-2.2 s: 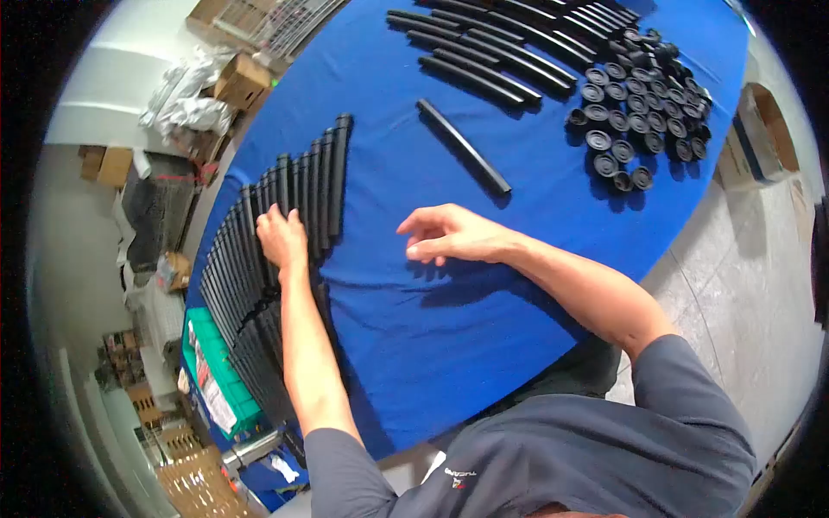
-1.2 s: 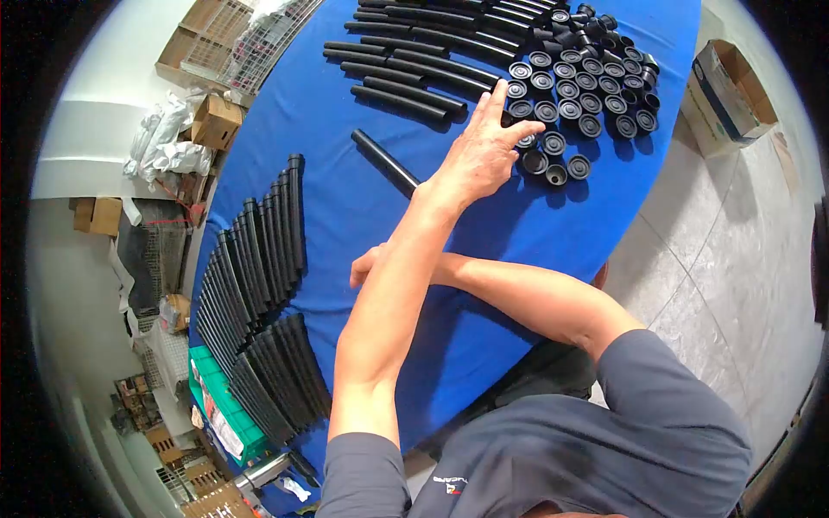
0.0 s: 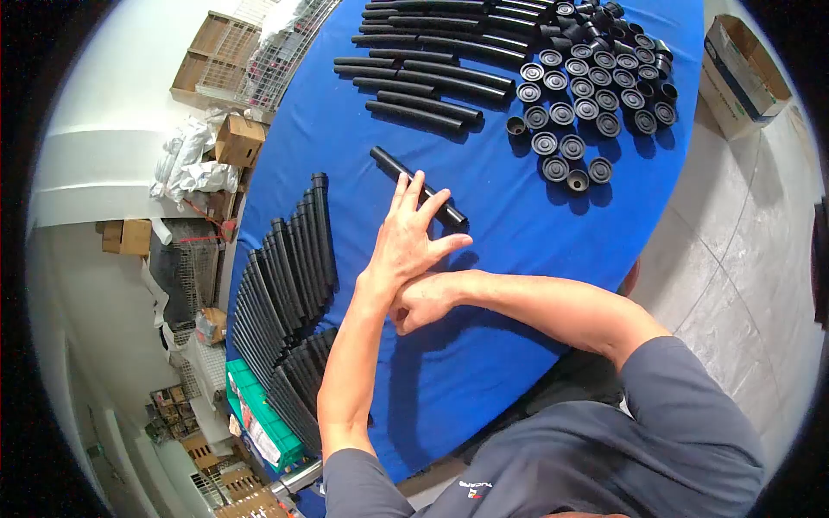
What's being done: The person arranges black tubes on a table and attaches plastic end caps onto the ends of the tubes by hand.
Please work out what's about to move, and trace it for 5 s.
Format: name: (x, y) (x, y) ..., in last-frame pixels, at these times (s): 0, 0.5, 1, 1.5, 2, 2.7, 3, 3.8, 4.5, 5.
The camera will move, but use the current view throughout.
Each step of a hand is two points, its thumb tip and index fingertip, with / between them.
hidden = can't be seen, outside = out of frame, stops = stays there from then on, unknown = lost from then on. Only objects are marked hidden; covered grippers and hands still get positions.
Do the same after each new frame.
black plastic tube: (418, 186) (405, 134) (399, 140) (388, 163) (373, 230) (382, 266) stops
pair of black tubes: (422, 111) (422, 111) (418, 123) (400, 146) (388, 201) (395, 237) stops
pair of black tubes: (380, 80) (380, 80) (380, 80) (380, 80) (380, 80) (380, 80) (385, 80) (381, 106) (400, 122) (433, 207)
left hand: (464, 238)/(445, 191) (455, 139)/(413, 107) (459, 137)/(445, 116) (418, 133)/(399, 124) (412, 216)/(404, 201) (380, 103)/(372, 73) (389, 96)/(384, 61) (388, 116)/(393, 96) (434, 152)/(429, 125) (471, 270)/(461, 240)
right hand: (404, 332)/(403, 324) (400, 328)/(393, 320) (399, 328)/(400, 318) (409, 351)/(417, 343) (409, 324)/(419, 328) (384, 228)/(395, 240) (382, 225)/(393, 239) (380, 262)/(391, 270) (418, 176)/(415, 191) (418, 183)/(432, 166)

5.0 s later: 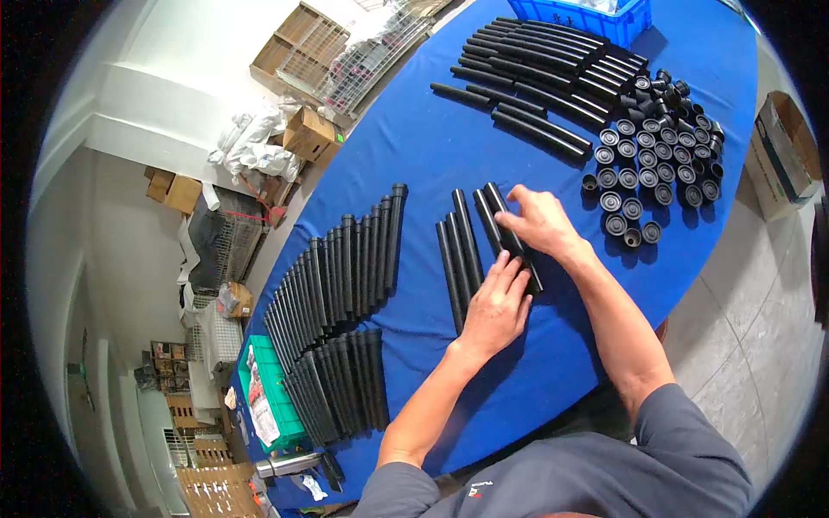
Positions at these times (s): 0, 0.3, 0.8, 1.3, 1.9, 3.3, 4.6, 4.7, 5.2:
black plastic tube: (449, 276) (453, 276) (451, 284) (448, 299) stops
pair of black tubes: (465, 256) (465, 256) (461, 260) (451, 276) (458, 278) stops
pair of black tubes: (508, 237) (495, 247) (485, 254) (479, 265) stops
pair of black tubes: (486, 98) (486, 98) (486, 98) (486, 98) (486, 98) (456, 99) (500, 252) (502, 257) (502, 260)
left hand: (530, 299)/(528, 271) (470, 281)/(447, 258) (472, 288)/(450, 273) (466, 296)/(443, 281) (459, 151)/(452, 131) (470, 91)/(466, 89) (522, 262)/(511, 247) (518, 232)/(509, 227) (544, 146)/(566, 122)
right hand: (500, 214)/(514, 202) (495, 248)/(504, 228) (487, 263)/(491, 233) (483, 269)/(488, 246) (487, 239)/(496, 238) (485, 244)/(495, 242) (491, 205)/(503, 216) (497, 198)/(507, 210) (492, 239)/(503, 236)

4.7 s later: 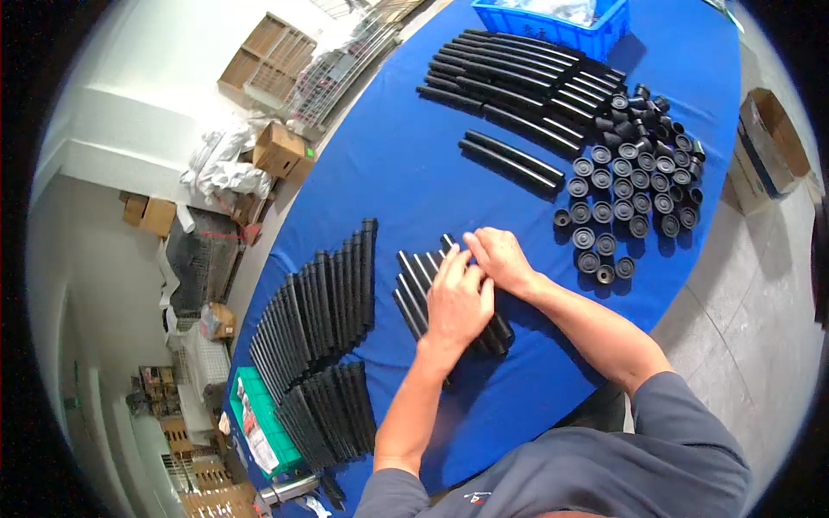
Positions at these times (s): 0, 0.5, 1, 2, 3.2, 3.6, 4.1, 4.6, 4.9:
pair of black tubes: (512, 162) (513, 163) (468, 190) (501, 287) (506, 282) stops
left hand: (488, 277)/(480, 271) (515, 178)/(538, 150) (477, 212)/(491, 190) (498, 319)/(503, 297) (418, 360)/(406, 343) (418, 360)/(407, 342) (447, 344)/(442, 320) (427, 362)/(417, 340) (422, 368)/(410, 357)
right hand: (467, 238)/(477, 248) (463, 283)/(474, 277) (473, 236)/(486, 236) (476, 219)/(491, 234) outside outside outside (555, 240)/(543, 200) (566, 223)/(561, 200)

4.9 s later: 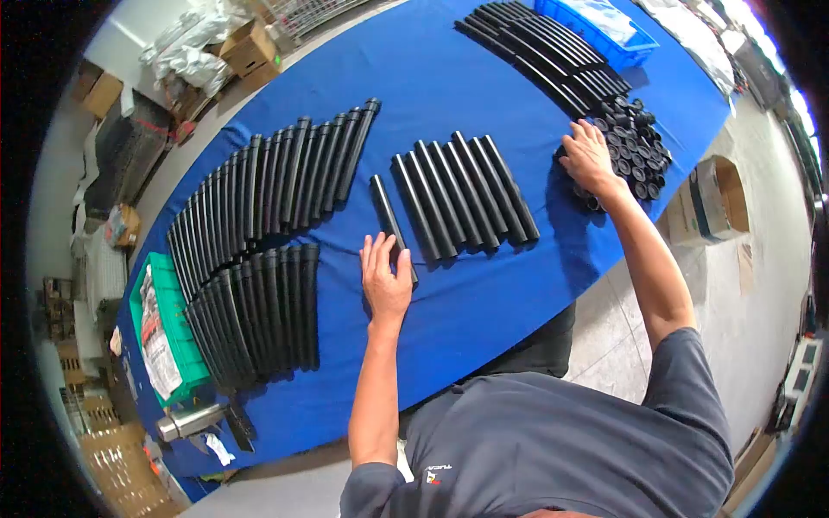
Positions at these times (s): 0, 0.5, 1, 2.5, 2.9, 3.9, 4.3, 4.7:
black plastic tube: (392, 229) (391, 228) (391, 228) (391, 228) (391, 225) (431, 349) (437, 352) (431, 371)
round black end cap: (563, 153) (518, 275) (523, 270) stops
left hand: (405, 252)/(392, 239) (404, 252)/(391, 237) (403, 253)/(390, 239) (402, 252)/(388, 239) (415, 256)/(389, 238) (416, 370)/(413, 350) (423, 378)/(416, 362) (419, 392)/(419, 377)
right hand: (566, 158)/(567, 141) (522, 287)/(524, 271) (533, 434)/(524, 431) (530, 428)/(524, 420) (521, 434)/(517, 429) (447, 358)/(428, 323) (451, 359)/(435, 336) (453, 371)/(433, 354)

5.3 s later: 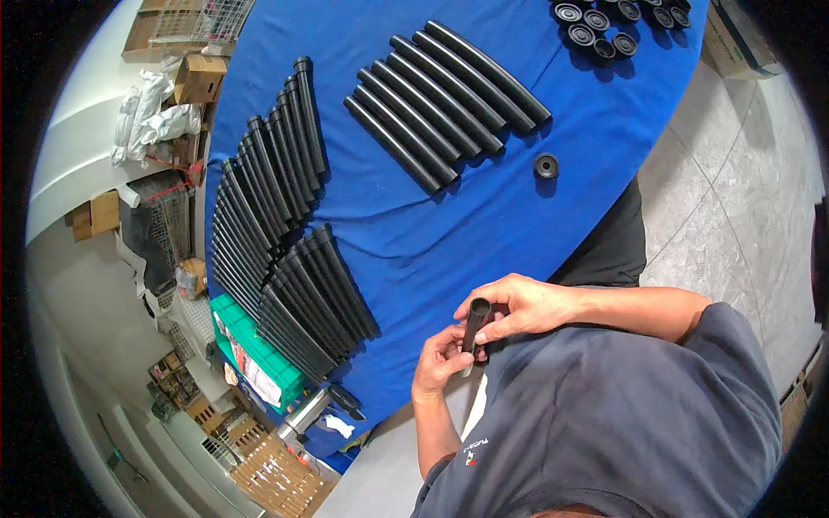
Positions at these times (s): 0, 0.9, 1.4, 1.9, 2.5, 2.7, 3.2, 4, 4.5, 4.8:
black plastic tube: (474, 328) (470, 338) (407, 322) (468, 337) (410, 309) (430, 287) (428, 290) (406, 282) (417, 278) (419, 270)
round black end cap: (545, 166) (545, 166) (545, 166) (545, 166) (545, 166) (545, 166) (545, 166) (535, 210) (495, 242) (494, 236)
left hand: (469, 357)/(475, 334) (450, 349)/(468, 332) (411, 343)/(404, 293) (460, 351)/(468, 325) (383, 322)/(385, 297) (412, 296)/(418, 279) (446, 291)/(442, 261) (404, 290)/(402, 266) (444, 272)/(428, 254) (448, 262)/(432, 249)
right hand: (480, 338)/(464, 324) (476, 331)/(464, 308) (479, 350)/(457, 320) (476, 349)/(463, 323) (478, 333)/(460, 292) (478, 293)/(467, 265) (472, 285)/(467, 270) (531, 228)/(530, 196) (488, 265)/(481, 237) (485, 254)/(477, 230)

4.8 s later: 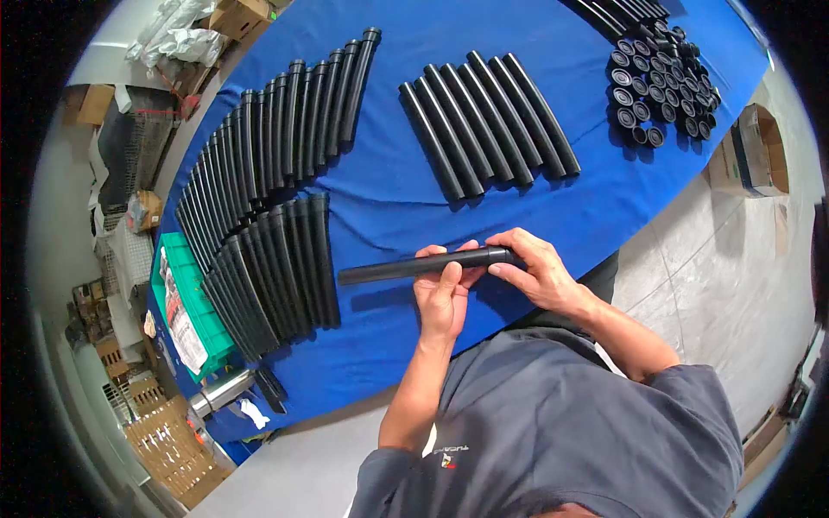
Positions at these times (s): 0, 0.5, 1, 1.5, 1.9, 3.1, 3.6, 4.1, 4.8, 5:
black plastic tube: (426, 265) (419, 265) (430, 248) (430, 250) (430, 252) (431, 252) (432, 249) (430, 250) (430, 245) (438, 239)
round black end cap: (501, 256) (494, 254) (511, 250) (509, 248) (509, 248) (511, 245) (513, 245) (511, 247) (517, 248) (521, 241)
left hand: (454, 267)/(441, 250) (454, 262)/(443, 247) (434, 253)/(429, 231) (431, 250)/(428, 237) (436, 250)/(433, 238) (437, 254)/(429, 238) (435, 249)/(429, 236) (444, 250)/(435, 239) (437, 246)/(430, 226) (444, 243)/(438, 225)
right hand: (496, 268)/(493, 244) (488, 267)/(487, 241) (502, 271)/(502, 243) (488, 263)/(491, 236) (494, 265)/(494, 241) (492, 261)/(494, 241) (503, 270)/(501, 222) (493, 263)/(493, 238) (493, 259)/(495, 230) (498, 255)/(500, 231)

